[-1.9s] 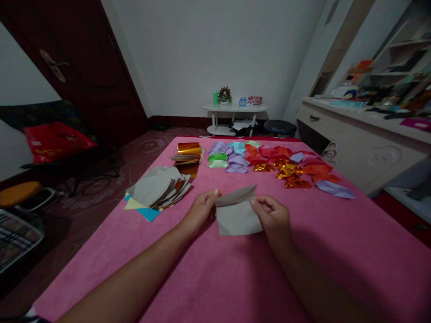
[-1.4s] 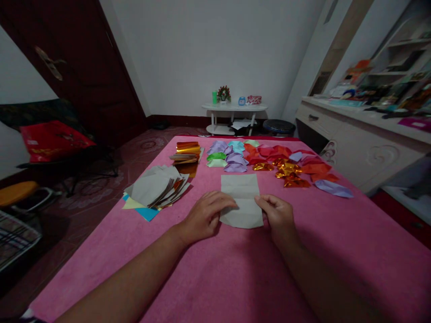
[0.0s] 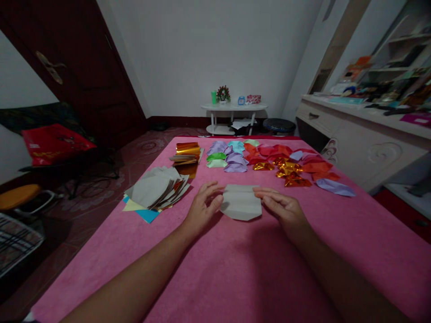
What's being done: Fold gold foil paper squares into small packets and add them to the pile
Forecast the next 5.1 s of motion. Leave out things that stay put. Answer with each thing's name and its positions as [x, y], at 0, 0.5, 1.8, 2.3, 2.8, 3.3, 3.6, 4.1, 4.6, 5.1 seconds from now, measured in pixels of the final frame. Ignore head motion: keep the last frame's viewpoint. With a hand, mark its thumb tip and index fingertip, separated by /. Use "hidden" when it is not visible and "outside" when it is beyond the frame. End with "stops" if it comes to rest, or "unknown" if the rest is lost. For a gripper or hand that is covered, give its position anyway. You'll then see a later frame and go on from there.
gold foil paper square with grey backing: [240, 202] [223, 181] [248, 227] [255, 225] [234, 202] [234, 202] [235, 203] [234, 199] stops
left hand: [222, 196]/[226, 189] [224, 197]/[227, 192] [223, 199]/[234, 194] [231, 223]/[236, 226] [226, 219]/[230, 219] [223, 210]/[223, 208] [224, 211]/[230, 209] [236, 216]/[235, 215] [234, 214]/[232, 216] [225, 210]/[222, 213]
right hand: [264, 197]/[257, 195] [244, 215]/[241, 193] [253, 213]/[247, 209] [262, 194]/[262, 182] [250, 222]/[242, 222] [250, 213]/[250, 217] [252, 212]/[247, 213] [244, 216]/[241, 218] [242, 211]/[241, 219] [248, 211]/[247, 217]

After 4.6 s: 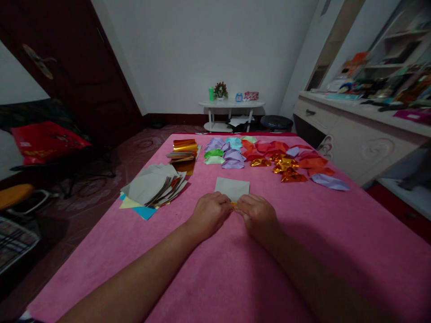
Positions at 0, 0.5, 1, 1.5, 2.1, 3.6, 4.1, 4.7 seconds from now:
gold foil paper square with grey backing: [232, 194] [233, 195] [231, 192] [224, 183] [247, 188] [232, 201] [233, 193] [236, 199]
left hand: [231, 209]/[229, 212] [222, 206]/[219, 208] [219, 200]/[217, 199] [207, 185]/[207, 192] [237, 208]/[228, 202] [219, 191]/[214, 204] [223, 194]/[218, 184] [222, 194]/[220, 187]
right hand: [239, 207]/[238, 214] [245, 206]/[244, 212] [248, 203]/[252, 209] [246, 199]/[251, 209] [247, 195]/[242, 209] [240, 203]/[245, 212] [242, 199]/[246, 209] [247, 196]/[248, 208]

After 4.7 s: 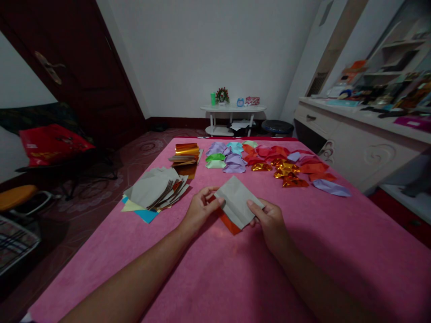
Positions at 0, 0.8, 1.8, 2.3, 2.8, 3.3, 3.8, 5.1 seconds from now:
gold foil paper square with grey backing: [237, 204] [242, 188] [235, 198] [229, 198] [232, 202] [233, 204] [231, 197] [234, 212]
left hand: [223, 199]/[222, 191] [222, 197]/[217, 191] [216, 191]/[219, 188] [218, 196]/[219, 193] [228, 211]/[227, 192] [228, 207]/[229, 198] [227, 204]/[229, 207] [234, 212]/[234, 213]
right hand: [248, 200]/[249, 213] [260, 195]/[254, 200] [252, 209]/[240, 199] [260, 202]/[251, 193] [244, 208]/[243, 198] [245, 207]/[244, 199] [246, 206]/[246, 202] [238, 213]/[237, 216]

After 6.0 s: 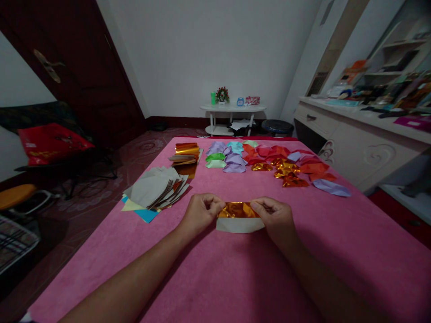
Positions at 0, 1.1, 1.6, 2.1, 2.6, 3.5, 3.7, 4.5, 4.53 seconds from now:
gold foil paper square with grey backing: [239, 216] [236, 210] [237, 218] [239, 217] [236, 210] [232, 206] stops
left hand: [225, 203]/[223, 209] [223, 199]/[216, 212] [228, 203]/[214, 216] [235, 215]/[233, 208] [224, 203]/[220, 191] [211, 223]/[229, 214] [225, 227]/[227, 215] [222, 208]/[221, 207] [222, 208]/[221, 207]
right hand: [251, 202]/[249, 207] [248, 205]/[249, 194] [247, 208]/[244, 200] [248, 205]/[249, 203] [247, 201]/[254, 199] [253, 224]/[243, 218] [247, 213]/[249, 220] [245, 207]/[249, 213] [245, 208]/[249, 212]

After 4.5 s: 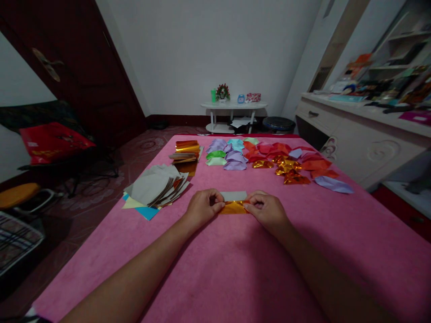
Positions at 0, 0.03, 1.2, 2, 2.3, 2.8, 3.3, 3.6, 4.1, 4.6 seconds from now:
gold foil paper square with grey backing: [234, 203] [234, 203] [235, 205] [232, 203] [229, 197] [224, 201] [221, 205] [229, 199] [232, 199] [232, 196]
left hand: [223, 205]/[221, 205] [223, 205]/[221, 205] [222, 204]/[222, 203] [218, 194]/[217, 194] [217, 191]/[212, 191] [216, 193]/[209, 187] [215, 191]/[211, 187] [219, 198]/[222, 199] [222, 216]/[235, 211] [228, 208]/[232, 210]
right hand: [246, 205]/[250, 210] [246, 205]/[250, 209] [256, 203]/[251, 205] [251, 206]/[249, 208] [236, 207]/[241, 206] [244, 213]/[227, 206] [229, 215]/[225, 220] [230, 209]/[230, 216] [242, 212]/[234, 209] [243, 206]/[238, 205]

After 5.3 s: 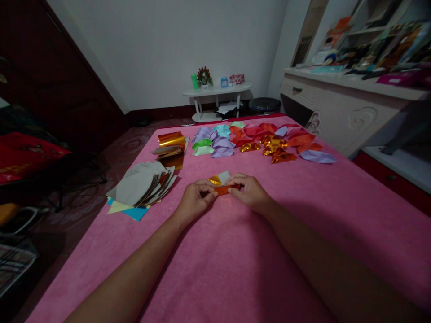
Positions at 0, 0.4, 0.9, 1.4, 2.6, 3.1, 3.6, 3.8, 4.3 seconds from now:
left hand: [217, 193]/[219, 198] [218, 195]/[221, 197] [221, 203]/[222, 201] [220, 200]/[222, 200] [223, 197]/[223, 200] [224, 197]/[220, 200] [224, 197]/[218, 200] [223, 198]/[219, 197] [221, 200]/[229, 199]
right hand: [231, 190]/[226, 191] [227, 196]/[227, 195] [229, 203]/[227, 201] [234, 204]/[236, 208] [240, 212]/[236, 215] [240, 211]/[236, 215] [241, 211]/[232, 211] stops

